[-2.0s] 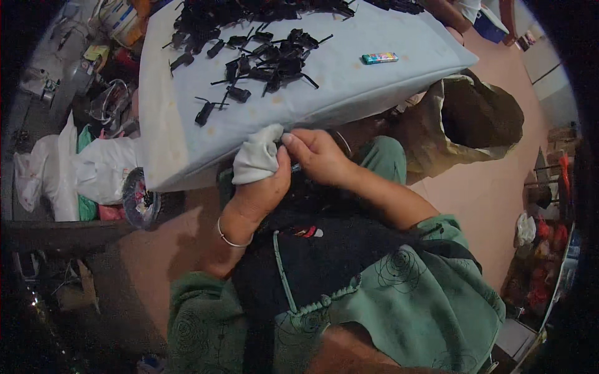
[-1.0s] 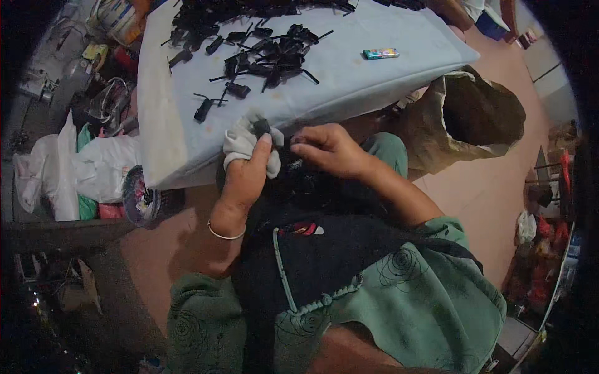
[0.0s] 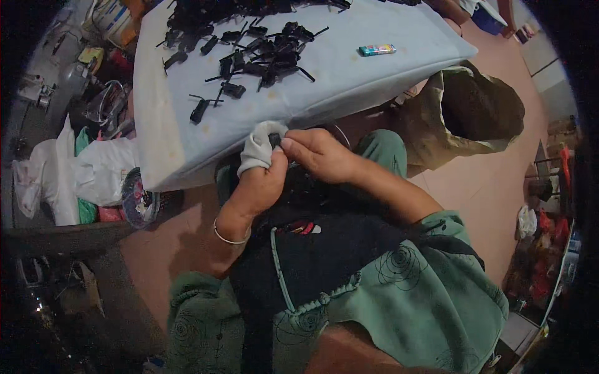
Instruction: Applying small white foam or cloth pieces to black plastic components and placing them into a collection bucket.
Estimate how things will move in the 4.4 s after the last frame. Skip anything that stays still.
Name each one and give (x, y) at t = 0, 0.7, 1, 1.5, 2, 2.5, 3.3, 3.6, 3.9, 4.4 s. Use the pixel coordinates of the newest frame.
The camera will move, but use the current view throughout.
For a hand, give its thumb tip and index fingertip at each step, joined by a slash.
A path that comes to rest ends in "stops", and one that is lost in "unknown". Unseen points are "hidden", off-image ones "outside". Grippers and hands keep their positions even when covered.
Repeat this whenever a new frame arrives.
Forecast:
black plastic component: (285, 63) (285, 63) (279, 94) (277, 108) (274, 126) (274, 136) (282, 140) (277, 142) (271, 144) (269, 140)
left hand: (278, 148)/(280, 131) (291, 150)/(289, 125) (264, 137)/(260, 121) (298, 196)/(306, 177) (275, 136)/(269, 121) (277, 141)/(272, 122) (285, 153)/(289, 125) (284, 155)/(285, 129) (276, 156)/(280, 135) (274, 151)/(275, 133)
right hand: (283, 144)/(292, 156) (307, 84)/(314, 81) (306, 96)/(313, 92) (306, 160)/(310, 159) (278, 166)/(288, 150) (279, 136)/(288, 145) (285, 147)/(287, 136) (289, 137)/(292, 131) (284, 147)/(294, 151) (279, 144)/(291, 150)

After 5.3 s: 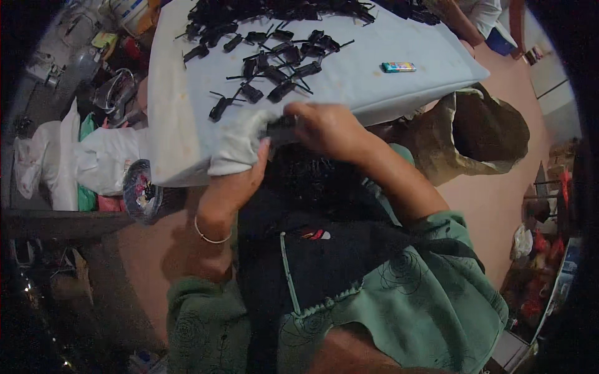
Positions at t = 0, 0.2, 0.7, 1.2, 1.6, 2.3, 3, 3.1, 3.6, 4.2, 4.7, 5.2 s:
black plastic component: (281, 128) (296, 138) (289, 139) (292, 138) (274, 132) (283, 145) hidden hidden hidden hidden hidden hidden
black plastic component: (281, 92) (281, 92) (281, 92) (281, 92) (281, 92) (281, 92) (281, 92) (279, 93) (327, 184) (296, 128) (287, 137) (289, 145)
left hand: (265, 140)/(262, 121) (287, 149)/(284, 129) (288, 149)/(285, 132) (288, 151)/(287, 130) (283, 143)/(279, 128) (287, 155)/(290, 136) (298, 164)/(296, 141) (297, 160)/(295, 141) (307, 191)/(322, 176) (291, 141)/(290, 131) (287, 148)/(284, 128) (289, 154)/(284, 136)
right hand: (297, 128)/(294, 108) (301, 153)/(296, 133) (295, 141)/(304, 144) (290, 143)/(295, 157) (305, 152)/(304, 147) (301, 152)/(312, 154) (310, 98)/(317, 94) (309, 97)/(314, 93) (321, 156)/(326, 163) (291, 146)/(307, 140) (290, 141)/(294, 153) (296, 150)/(300, 162)

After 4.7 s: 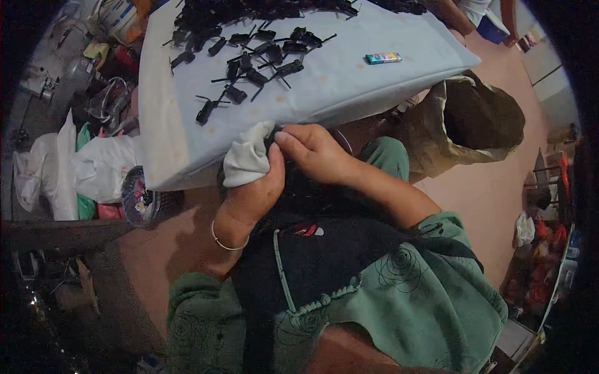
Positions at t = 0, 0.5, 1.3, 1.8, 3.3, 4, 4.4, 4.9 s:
black plastic component: (290, 68) (290, 68) (290, 68) (290, 68) (276, 128) (280, 138) (278, 138) (277, 143)
left hand: (273, 148)/(268, 127) (276, 153)/(271, 136) (267, 142)/(272, 137) (274, 150)/(278, 137) (272, 137)/(270, 124) (282, 149)/(279, 132) (281, 147)/(277, 132) (279, 149)/(272, 131)
right hand: (276, 140)/(281, 152) (282, 149)/(288, 161) (295, 150)/(295, 143) (288, 151)/(297, 152) (279, 148)/(293, 141) (285, 142)/(298, 148) (286, 141)/(295, 142) (279, 142)/(282, 149)

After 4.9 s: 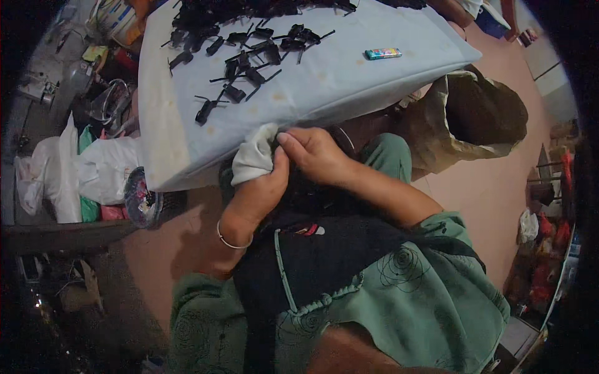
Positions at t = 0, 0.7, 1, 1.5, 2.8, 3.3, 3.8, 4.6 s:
black plastic component: (255, 77) (255, 77) (255, 77) (255, 77) (275, 132) (265, 128) (274, 136) (265, 143)
left hand: (280, 146)/(273, 129) (276, 145)/(280, 129) (273, 147)/(277, 131) (281, 156)/(279, 135) (277, 142)/(272, 127) (275, 135)/(268, 122) (275, 143)/(277, 125) (273, 152)/(269, 132)
right hand: (279, 140)/(282, 147) (285, 141)/(293, 144) (282, 144)/(292, 149) (281, 100)/(288, 97) (279, 137)/(288, 142) (287, 134)/(292, 131) (284, 138)/(288, 136) (272, 143)/(279, 149)

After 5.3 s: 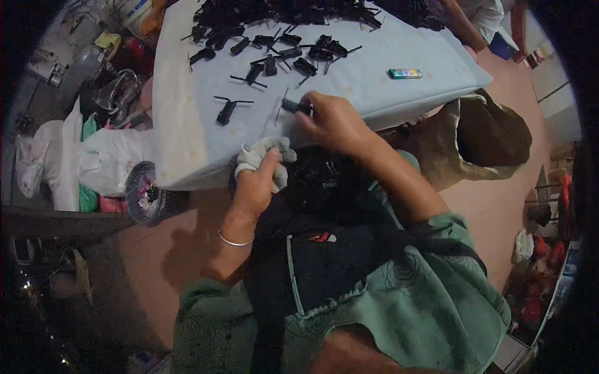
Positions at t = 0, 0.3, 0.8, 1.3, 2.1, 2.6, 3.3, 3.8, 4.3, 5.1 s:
black plastic component: (295, 108) (290, 161) (294, 169) (300, 152) (297, 144) (271, 136) (289, 148) stops
left hand: (278, 149)/(286, 145) (279, 142)/(291, 137) (287, 143)/(288, 136) (297, 154)/(297, 142) (295, 154)/(291, 138) (279, 143)/(276, 136) (290, 155)/(288, 133) (291, 157)/(295, 139) (291, 159)/(296, 140) (290, 161)/(291, 143)
right hand: (302, 119)/(308, 107) (311, 161)/(294, 144) (305, 182)/(301, 169) (304, 158)/(315, 148) (301, 148)/(311, 156) (305, 151)/(305, 147) (301, 158)/(309, 155) (301, 163)/(309, 164) (303, 162)/(306, 161) (292, 159)/(297, 163)

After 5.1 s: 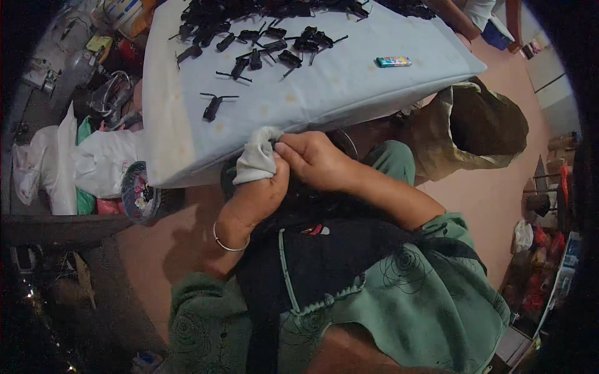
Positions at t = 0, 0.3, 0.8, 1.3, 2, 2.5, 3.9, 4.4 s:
black plastic component: (212, 108) (212, 108) (264, 125) (305, 135) (302, 134) (301, 140) (295, 147) hidden
left hand: (276, 155)/(276, 136) (258, 146)/(243, 122) (246, 125)/(244, 120) (300, 147)/(292, 127) (293, 142)/(290, 124) (297, 153)/(293, 134) (292, 152)/(295, 132) (293, 158)/(289, 133)
right hand: (277, 153)/(283, 157) (298, 138)/(308, 148) (298, 133)/(300, 122) (294, 152)/(303, 162) (299, 167)/(318, 158) (305, 146)/(313, 154) (297, 148)/(306, 155) (311, 70)/(310, 63)

